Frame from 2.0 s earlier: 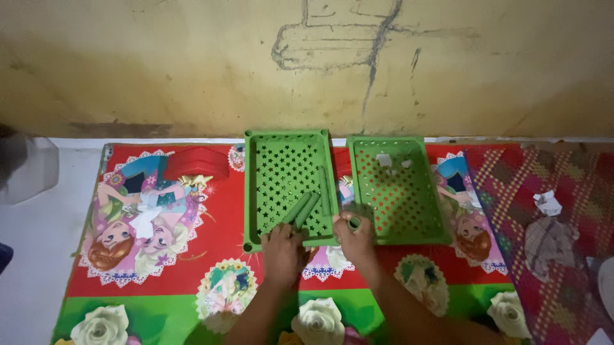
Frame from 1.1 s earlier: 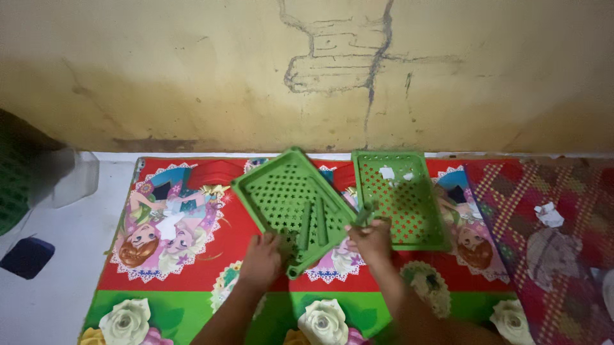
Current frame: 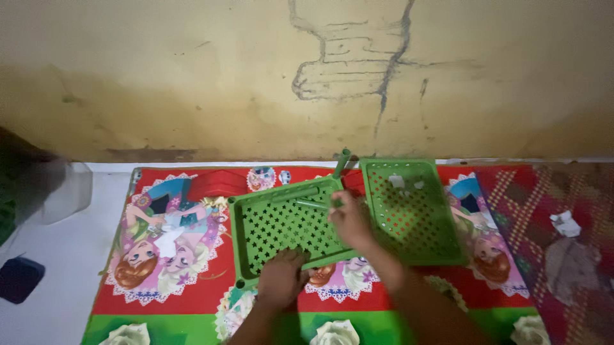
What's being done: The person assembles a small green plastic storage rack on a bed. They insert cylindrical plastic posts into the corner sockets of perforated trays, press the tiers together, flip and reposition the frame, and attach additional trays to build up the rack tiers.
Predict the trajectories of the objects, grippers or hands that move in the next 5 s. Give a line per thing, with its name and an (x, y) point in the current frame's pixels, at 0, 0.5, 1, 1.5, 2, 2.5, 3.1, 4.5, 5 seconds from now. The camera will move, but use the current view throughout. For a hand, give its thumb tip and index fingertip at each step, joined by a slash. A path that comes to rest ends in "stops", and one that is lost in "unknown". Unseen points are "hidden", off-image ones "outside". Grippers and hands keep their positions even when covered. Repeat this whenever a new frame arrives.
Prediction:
green star-perforated tray: (293, 229) (304, 230) (304, 223) (306, 222) (306, 215) (302, 218) (328, 222) stops
green plastic post: (338, 204) (394, 223) (402, 221) (392, 224) (391, 213) (372, 153) stops
green plastic post: (311, 203) (311, 203) (311, 203) (311, 203) (311, 203) (311, 203) (311, 203) (403, 225) (406, 242)
left hand: (309, 273)/(307, 256) (318, 275)/(314, 259) (319, 269)/(316, 253) (321, 267)/(317, 252) (319, 259)/(314, 246) (291, 269)/(285, 256) (284, 250)/(275, 243) (293, 238)/(285, 236) (293, 239)/(286, 241)
right hand: (331, 209)/(331, 202) (377, 227)/(374, 218) (380, 215)/(385, 215) (365, 225)/(371, 235) (367, 223)/(373, 233) (342, 262)/(357, 261) (361, 216)/(368, 197) (393, 217)/(395, 218) (384, 234)/(386, 235)

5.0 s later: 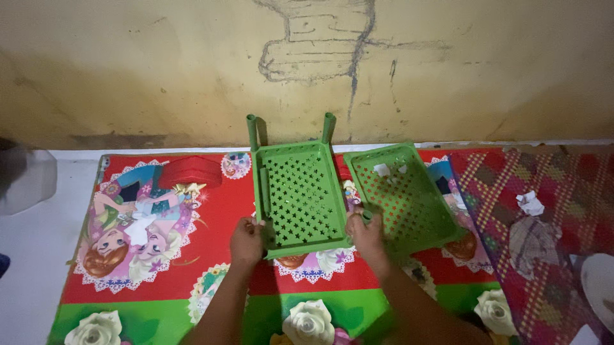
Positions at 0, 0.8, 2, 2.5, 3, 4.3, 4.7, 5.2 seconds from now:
green star-perforated tray: (299, 198) (298, 202) (282, 208) (270, 211) (274, 200) (277, 198) (276, 198) (285, 221)
green plastic post: (365, 218) (367, 216) (356, 208) (322, 142) stops
green plastic post: (265, 190) (265, 190) (265, 190) (265, 190) (264, 230) (346, 204) (347, 211) (335, 305)
left hand: (263, 219)/(256, 222) (266, 229)/(258, 236) (265, 241)/(261, 246) (258, 260)/(253, 238) (265, 249)/(261, 236) (269, 248)/(264, 237) (277, 250)/(276, 227) (268, 264)/(271, 249)
right hand: (350, 212)/(352, 214) (341, 219)/(366, 200) (333, 233)/(348, 226) (325, 207)/(331, 192) (277, 230)/(282, 228) (336, 204)/(343, 210) (332, 210)/(339, 212) (338, 220)/(348, 215)

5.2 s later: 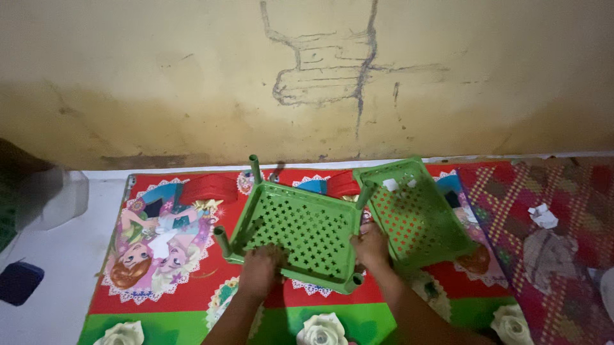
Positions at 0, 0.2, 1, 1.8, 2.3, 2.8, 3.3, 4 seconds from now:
green star-perforated tray: (298, 233) (300, 236) (301, 202) (282, 220) (276, 219) (283, 222) (251, 209) (293, 234)
green star-perforated tray: hidden hidden (285, 257) (317, 263) (315, 267) (320, 272) (335, 239) (407, 195)
left hand: (282, 274)/(285, 259) (286, 283)/(284, 265) (290, 234)/(270, 220) (252, 250)/(243, 232) (247, 253)/(242, 238) (253, 252)/(250, 237) (219, 253)/(218, 239) (266, 254)/(268, 244)
right hand: (349, 232)/(358, 227) (345, 232)/(358, 228) (352, 222)/(358, 217) (337, 226)/(336, 202) (347, 241)/(349, 226) (357, 251)/(358, 242) (376, 230)/(378, 221) (482, 211)/(483, 204)

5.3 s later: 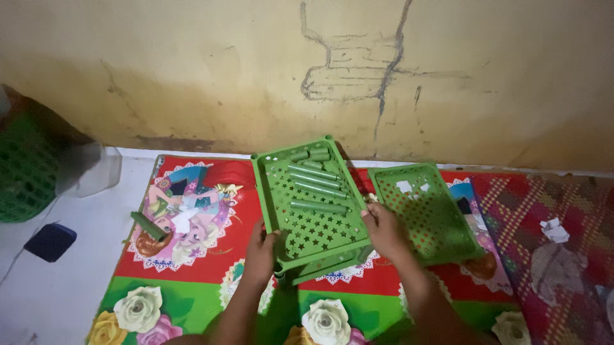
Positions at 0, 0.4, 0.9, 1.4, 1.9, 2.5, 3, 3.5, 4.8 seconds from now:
green star-perforated tray: (317, 253) (317, 253) (317, 253) (317, 253) (317, 253) (317, 253) (317, 253) (313, 235) (324, 244)
green star-perforated tray: (312, 202) (322, 200) (355, 183) (388, 173) (382, 171) (381, 172) (378, 174) (376, 174) (351, 173)
green plastic post: (149, 226) (149, 226) (143, 212) (225, 169) (245, 159) (248, 159) (245, 168) (247, 166) (275, 173)
left hand: (275, 232)/(272, 218) (225, 205)/(209, 200) (170, 221)/(153, 227) (237, 168)/(242, 170) (256, 159)/(250, 165) (258, 158)/(252, 164) (253, 166)/(247, 169) (255, 163)/(250, 167) (279, 224)/(278, 214)
right hand: (364, 213)/(367, 214) (375, 216)/(378, 213) (400, 202)/(402, 204) (413, 207)/(414, 209) (419, 203)/(420, 206) (422, 206)/(421, 209) (422, 211)/(423, 211) (422, 214)/(423, 213) (406, 207)/(405, 216)

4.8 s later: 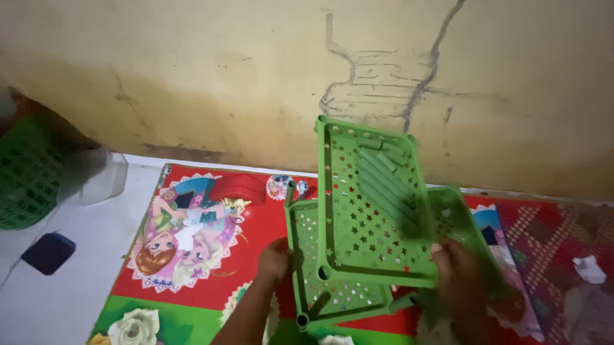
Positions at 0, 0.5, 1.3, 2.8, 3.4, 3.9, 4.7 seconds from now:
green star-perforated tray: (374, 201) (377, 206) (383, 210) (348, 235) (346, 242) (357, 252) (331, 215)
left hand: (292, 250)/(291, 238) (287, 182)/(291, 186) (292, 178)/(301, 188) (301, 247)/(301, 229) (299, 251)/(298, 233) (373, 329)/(376, 287) (340, 284)/(351, 272)
right hand: (438, 246)/(435, 254) (439, 249)/(430, 247) (442, 251)/(440, 254) (407, 267)/(406, 267) (404, 269)/(405, 267) (413, 304)/(403, 283) (368, 285)/(372, 285)

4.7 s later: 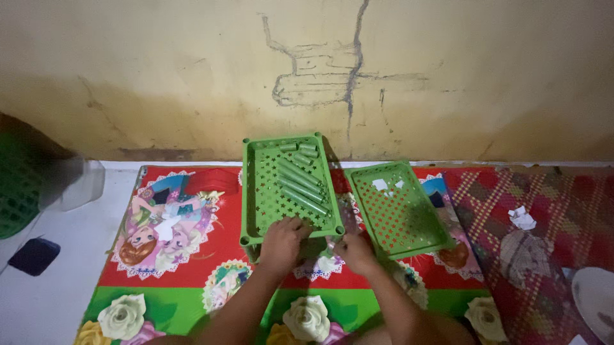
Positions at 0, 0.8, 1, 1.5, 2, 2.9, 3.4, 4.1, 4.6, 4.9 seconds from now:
green star-perforated tray: (299, 244) (299, 244) (302, 242) (309, 245) (319, 241) (321, 240) (321, 239) (311, 223) (332, 217) (333, 214)
green star-perforated tray: (290, 188) (288, 186) (293, 188) (301, 194) (305, 188) (306, 189) (304, 185) (302, 180) (307, 181) (308, 181)
left hand: (300, 243)/(309, 232) (305, 236)/(306, 221) (261, 213)/(241, 195) (257, 220)/(264, 219) (279, 259)/(282, 244) (282, 257)/(285, 253) (277, 240)/(281, 230) (248, 215)/(249, 206) (276, 238)/(271, 243) (273, 239)/(272, 225)
right hand: (328, 245)/(332, 246) (329, 196)/(334, 197) (336, 197)/(340, 199) (343, 204)/(350, 205) (280, 250)/(281, 238) (283, 253)/(284, 240) (282, 248)/(286, 239) (333, 216)/(322, 197) (277, 225)/(282, 223) (282, 223)/(288, 220)

